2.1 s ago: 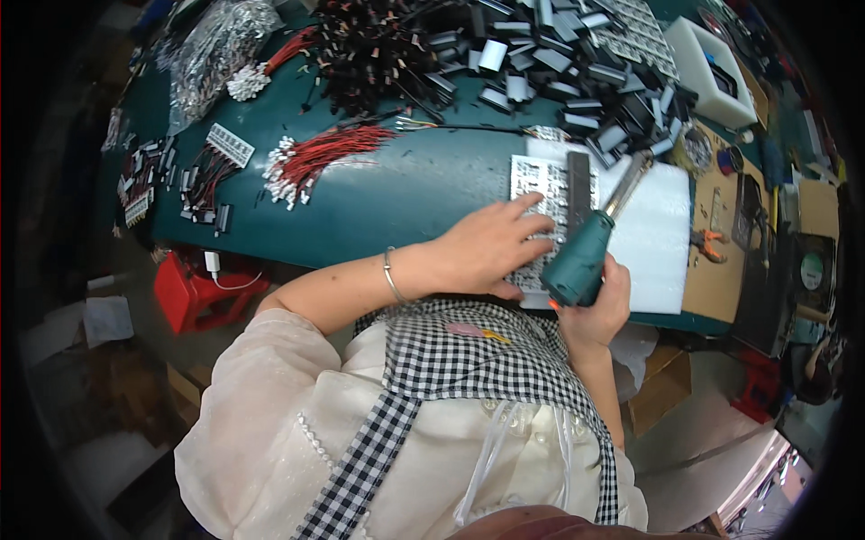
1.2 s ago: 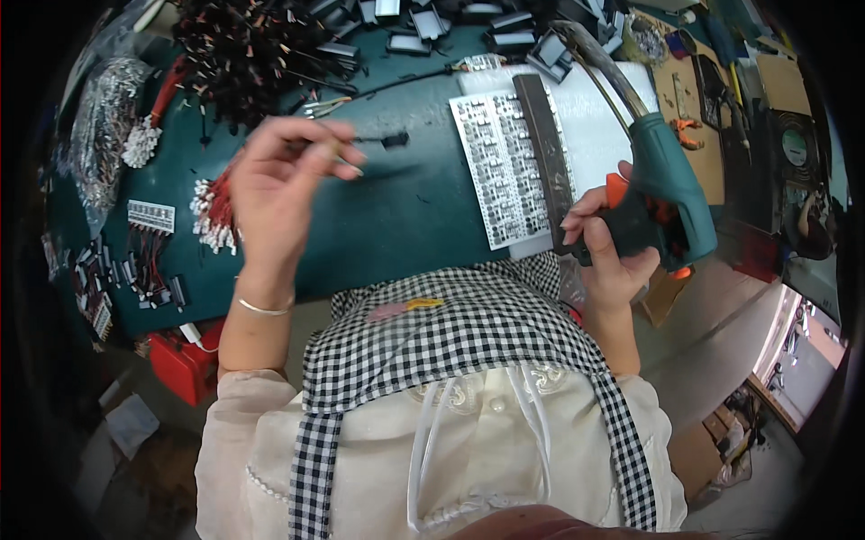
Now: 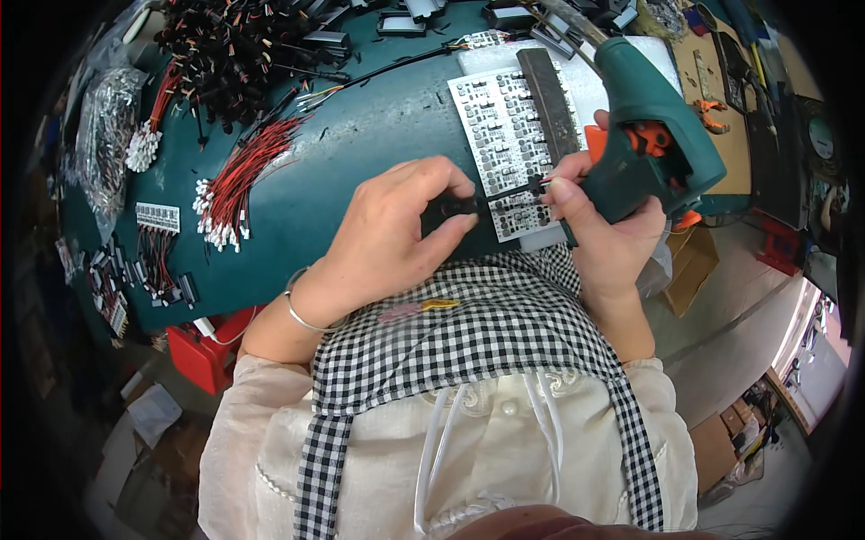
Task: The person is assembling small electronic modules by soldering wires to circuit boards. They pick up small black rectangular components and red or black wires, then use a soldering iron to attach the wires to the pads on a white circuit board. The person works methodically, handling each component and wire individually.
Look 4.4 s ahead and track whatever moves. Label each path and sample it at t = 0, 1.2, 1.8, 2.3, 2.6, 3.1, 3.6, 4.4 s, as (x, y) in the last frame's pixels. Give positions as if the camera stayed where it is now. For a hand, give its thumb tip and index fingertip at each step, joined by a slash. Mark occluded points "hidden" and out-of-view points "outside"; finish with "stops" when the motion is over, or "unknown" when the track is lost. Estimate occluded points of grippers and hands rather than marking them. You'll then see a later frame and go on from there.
green soldering gun: (646, 115) (615, 121) (619, 120) (624, 116) (623, 121) (619, 129) (612, 126) (670, 156)
black cable with connector: (497, 197) (512, 196) (507, 203) (512, 192) (512, 193) (502, 187) (511, 187) (414, 94)
left hand: (459, 222)/(464, 179) (504, 191)/(508, 187) (495, 184)/(511, 190) (500, 184)/(515, 175) (509, 200)/(514, 179) (494, 187)/(502, 178) (500, 195)/(508, 187) (439, 99)/(435, 104)
right hand: (553, 183)/(592, 118) (537, 191)/(552, 149) (527, 208)/(561, 132) (537, 190)/(556, 150) (545, 186)/(562, 160) (524, 198)/(552, 151) (535, 186)/(554, 134) (585, 193)/(626, 144)

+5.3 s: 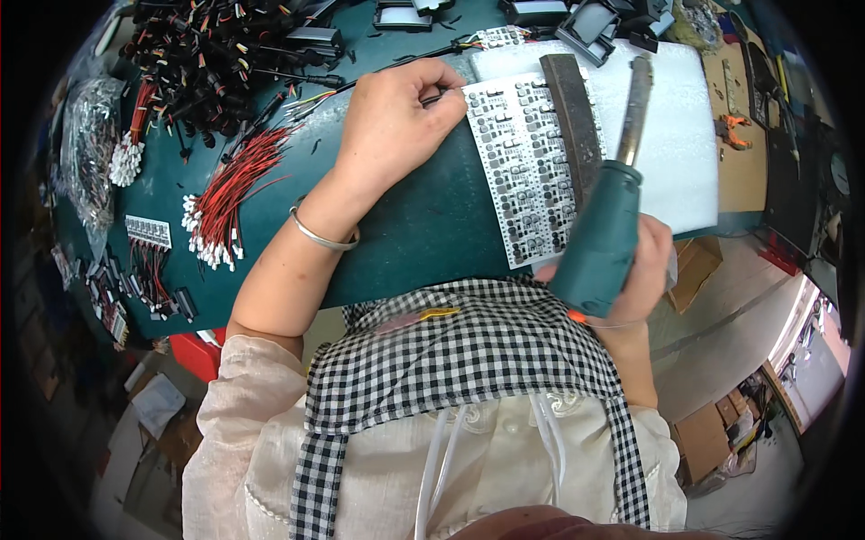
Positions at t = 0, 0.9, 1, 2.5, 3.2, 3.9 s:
green soldering gun: (601, 236) (607, 269) (619, 288) (660, 254) (651, 253) (639, 253)
black cable with connector: (432, 99) (454, 112) (454, 110) (453, 132) stops
white circuit board panel: (527, 167) (551, 183) stops
dark metal bar: (580, 143) (601, 154) stops
white foam pad: (649, 142) (663, 152) (643, 139) stops
left hand: (455, 91)/(454, 86) (470, 116)/(465, 109) (469, 117)/(463, 113) (470, 128)/(464, 128) stops
right hand: (551, 261)/(618, 206) (584, 282)/(625, 246) (583, 289)/(627, 257) (612, 320)/(605, 251) (599, 323)/(600, 261) (568, 314)/(584, 266)

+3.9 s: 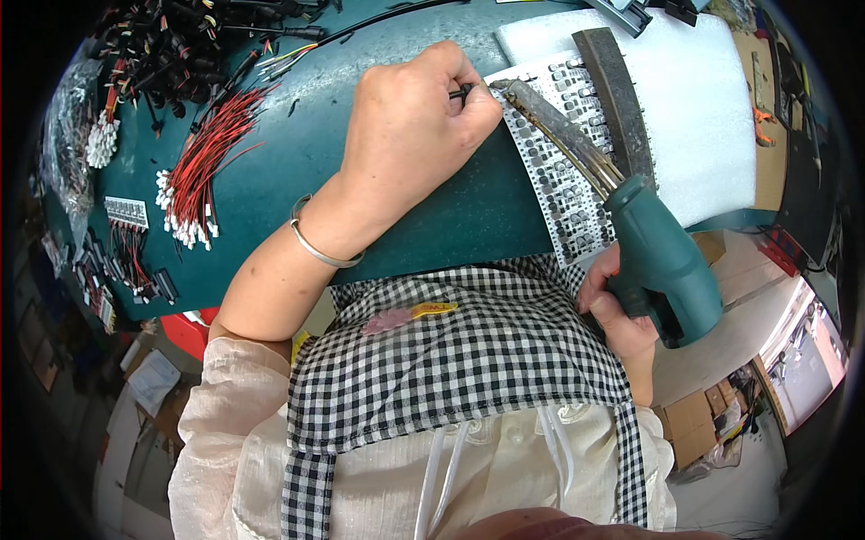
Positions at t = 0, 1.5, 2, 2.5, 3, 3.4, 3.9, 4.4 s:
green soldering gun: (658, 246) (673, 267) (659, 257) (700, 263) (688, 264) (690, 272) (688, 272) (696, 272)
right hand: (576, 306)/(597, 255) (600, 321)/(616, 251) (581, 305)/(596, 274) (623, 313)/(637, 245) (609, 317)/(630, 245) (612, 323)/(629, 247) (610, 320)/(626, 250) (618, 319)/(637, 249)

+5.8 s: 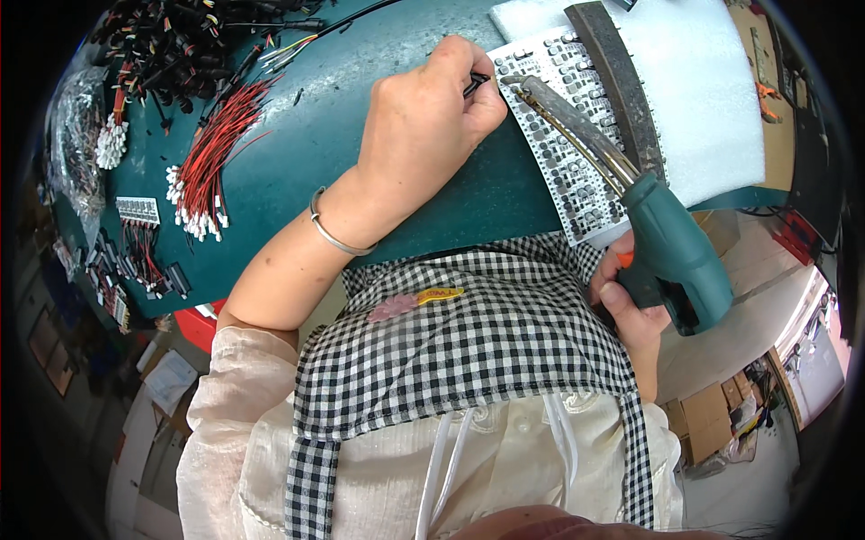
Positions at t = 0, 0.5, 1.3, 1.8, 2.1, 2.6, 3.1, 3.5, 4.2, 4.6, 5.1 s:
green soldering gun: (672, 243) (666, 242) (736, 245) (718, 243) (707, 245) (697, 240) (685, 244) (668, 237) (727, 247) (722, 239) (749, 237)
black cable with connector: (474, 84) (475, 83) (475, 84) (464, 82) (475, 77) (488, 81) (487, 81) (489, 81) (492, 82) (464, 89) (426, 99)
left hand: (486, 81)/(481, 74) (488, 81)/(482, 75) (491, 85)/(482, 72) (481, 86)/(479, 73) (472, 89)/(480, 72) (483, 88)/(489, 73) (478, 86)/(486, 74) (485, 86)/(494, 74) (485, 88)/(491, 75) (484, 94)/(484, 80) (390, 104)/(391, 76)
right hand: (591, 286)/(618, 233) (590, 281)/(603, 257) (658, 292)/(675, 212) (639, 299)/(653, 217) (634, 297)/(651, 220) (619, 294)/(642, 223) (604, 295)/(634, 236) (590, 281)/(606, 246) (649, 294)/(668, 210) (654, 293)/(670, 206) (680, 285)/(701, 203)

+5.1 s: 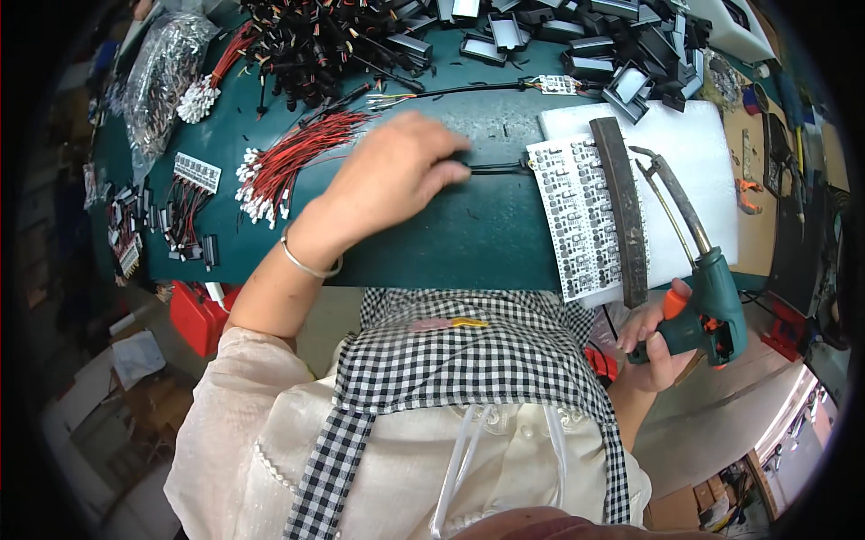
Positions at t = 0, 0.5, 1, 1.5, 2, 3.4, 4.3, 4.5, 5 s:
green soldering gun: (714, 297) (703, 312) (704, 297) (691, 237) (708, 243) (728, 262) (724, 265) (720, 263) (717, 260)
black rectangular housing: (482, 49) (488, 49) (493, 50) (594, 266) (613, 268) (624, 291) (624, 296) (620, 295) (617, 293)
black rectangular housing: (507, 32) (514, 38) (498, 95) stops
red and black wire lead: hidden hidden hidden hidden hidden (379, 208) (568, 284) (585, 284) (582, 281)
left hand: (458, 165)/(464, 144) (497, 55)/(496, 47) (474, 51)/(482, 44) (557, 279)/(565, 267) (318, 167)/(307, 162) (338, 225)/(331, 217) (560, 284)/(555, 283) (566, 281)/(560, 280) (561, 274)/(555, 276)
right hand: (653, 336)/(676, 275) (642, 346)/(668, 288) (638, 334)/(663, 272) (578, 292)/(656, 219) (626, 292)/(670, 230) (633, 322)/(689, 239) (651, 320)/(681, 242) stops

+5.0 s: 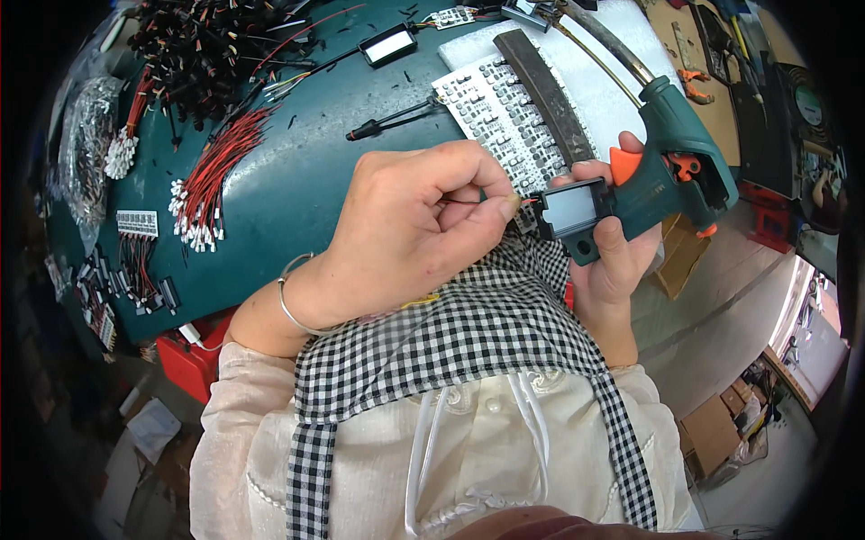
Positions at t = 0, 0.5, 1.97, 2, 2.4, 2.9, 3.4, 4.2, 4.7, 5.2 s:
green soldering gun: (676, 142) (675, 145) (628, 126) (625, 122) (619, 113) (612, 109) (634, 141) (621, 177) (605, 171) (648, 168)
black rectangular housing: (570, 208) (566, 207) (449, 201) (449, 201) hidden hidden hidden (388, 151) stops
red and black wire lead: (522, 202) (516, 202) (520, 183) (520, 183) (518, 174) (507, 176) (410, 77) (417, 72) stops
left hand: (495, 201)/(489, 205) (498, 202)/(487, 207) (509, 186)/(508, 183) (510, 189)/(509, 185) (502, 186)/(502, 180) (499, 179)/(495, 174) (423, 89)/(410, 88) (425, 93)/(419, 91) (434, 83)/(424, 103) (439, 79)/(428, 99)
right hand: (610, 223)/(621, 137) (607, 228)/(617, 135) (533, 196)/(551, 159) (531, 189)/(549, 156) (528, 175)/(542, 154) (514, 184)/(555, 110) (575, 209)/(581, 140) (571, 247)/(570, 193) (557, 239)/(564, 201) (602, 233)/(593, 176)

